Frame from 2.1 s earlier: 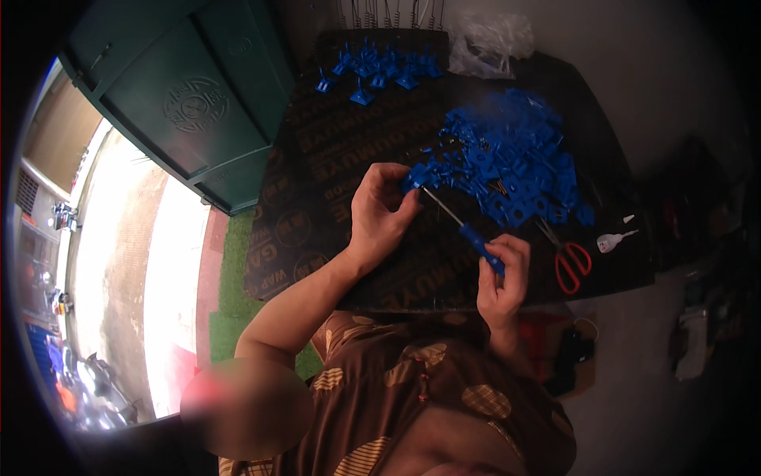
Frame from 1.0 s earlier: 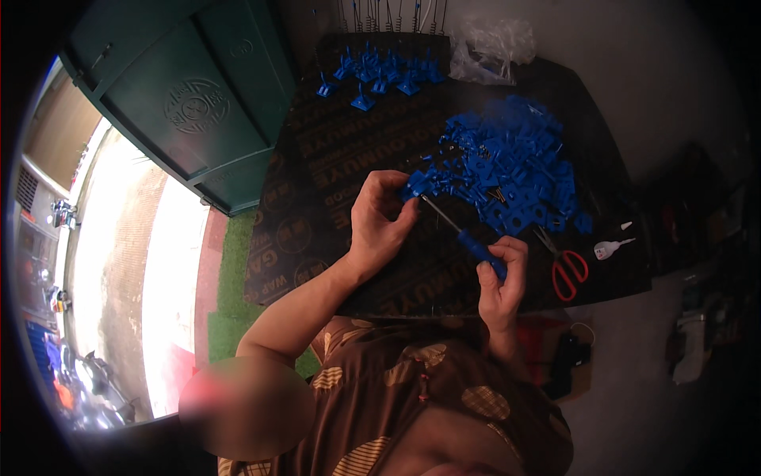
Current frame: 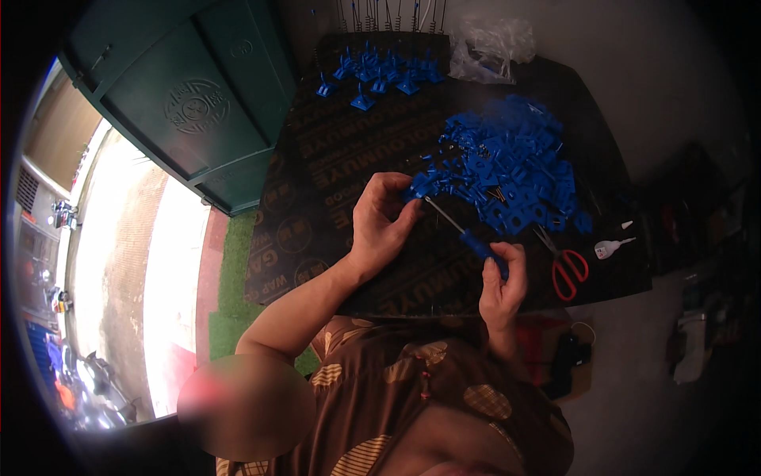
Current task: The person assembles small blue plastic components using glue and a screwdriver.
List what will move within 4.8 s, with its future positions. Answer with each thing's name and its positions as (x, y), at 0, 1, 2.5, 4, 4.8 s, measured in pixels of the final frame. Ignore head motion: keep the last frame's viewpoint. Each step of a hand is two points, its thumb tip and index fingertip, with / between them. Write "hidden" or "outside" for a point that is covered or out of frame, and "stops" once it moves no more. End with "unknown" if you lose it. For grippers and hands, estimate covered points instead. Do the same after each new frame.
right hand: (488, 260)/(493, 245) (486, 268)/(489, 250) (480, 271)/(493, 257) (481, 273)/(494, 258) (476, 274)/(490, 265)

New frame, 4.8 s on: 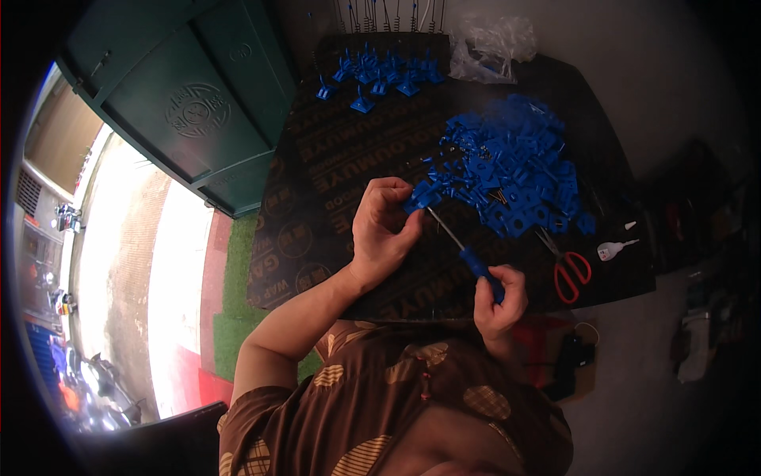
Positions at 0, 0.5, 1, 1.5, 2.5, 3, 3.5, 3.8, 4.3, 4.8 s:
small blue plastic component: (422, 196) (417, 195) (429, 212) (439, 232) (418, 201) stops
left hand: (421, 214)/(409, 194) (417, 213)/(401, 194) (424, 233)/(411, 213) (429, 250)/(421, 244) (416, 222)/(399, 202) (416, 222)/(401, 199) (417, 222)/(402, 201) (415, 221)/(398, 199) (415, 220)/(399, 197) (417, 221)/(407, 193)
right hand: (477, 278)/(491, 269) (482, 276)/(489, 262) (507, 269)/(503, 257) (500, 255)/(490, 250) (488, 278)/(492, 264) (488, 278)/(486, 268) (489, 272)/(480, 273) (483, 278)/(481, 266) (480, 285)/(485, 268) (482, 283)/(488, 268)

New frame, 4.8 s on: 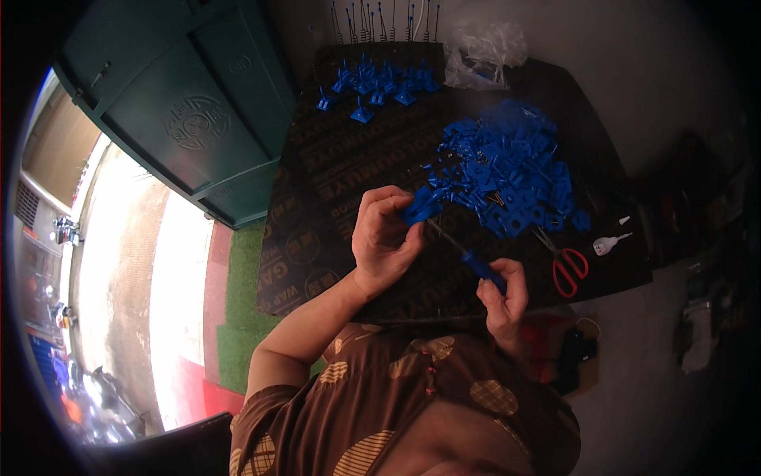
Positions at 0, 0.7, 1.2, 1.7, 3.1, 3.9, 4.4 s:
right hand: (484, 281)/(489, 267) (481, 281)/(491, 268) (475, 285)/(480, 270) (487, 277)/(488, 272) (485, 279)/(488, 266) (488, 275)/(490, 262) (493, 265)/(490, 258)

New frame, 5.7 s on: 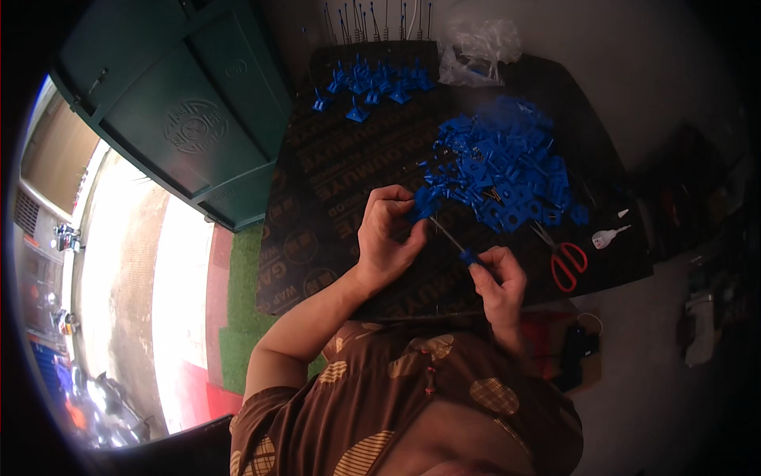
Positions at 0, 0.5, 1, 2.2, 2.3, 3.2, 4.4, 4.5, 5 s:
blue-handled screwdriver: (466, 253) (464, 254) (472, 248) (425, 278) (421, 274) (580, 246) (511, 245) stops
small blue plastic component: (424, 202) (420, 201) (413, 188) hidden hidden (417, 263) stops
left hand: (423, 221)/(410, 207) (421, 218)/(406, 207) (409, 205)/(400, 189) (427, 291)/(428, 279) (423, 291)/(424, 279) (405, 271)/(410, 253) stops
right hand: (473, 265)/(477, 263) (474, 258)/(475, 265) (478, 259)/(477, 255) (442, 287)/(451, 288) (438, 285)/(448, 283) (572, 263)/(582, 241) (524, 259)/(527, 243) (528, 258)/(531, 244) (580, 244)/(583, 253)

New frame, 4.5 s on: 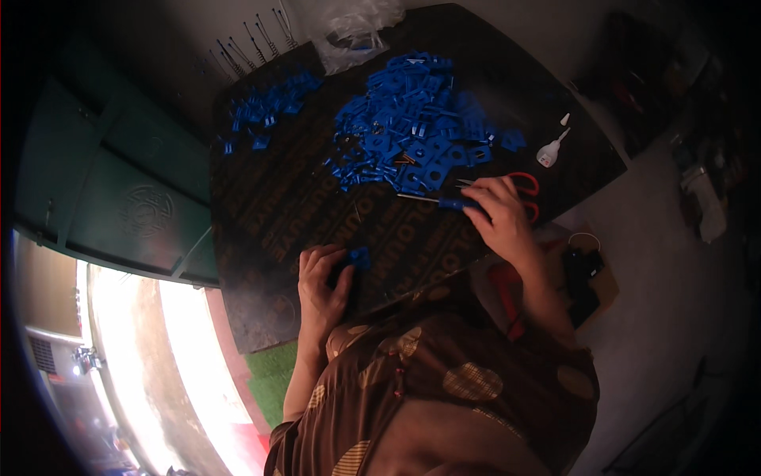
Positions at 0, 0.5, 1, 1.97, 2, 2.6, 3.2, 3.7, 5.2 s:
white glue bottle: (549, 152) (549, 152) (547, 151) (409, 249) (410, 249) (403, 256) (400, 268) (397, 270) (394, 270)
right hand: (471, 207)/(467, 192) (525, 169)/(534, 178) (539, 150)/(548, 144) (419, 259)/(411, 235) (420, 260)/(412, 237) (415, 262)/(411, 242) (413, 271)/(406, 251) stops

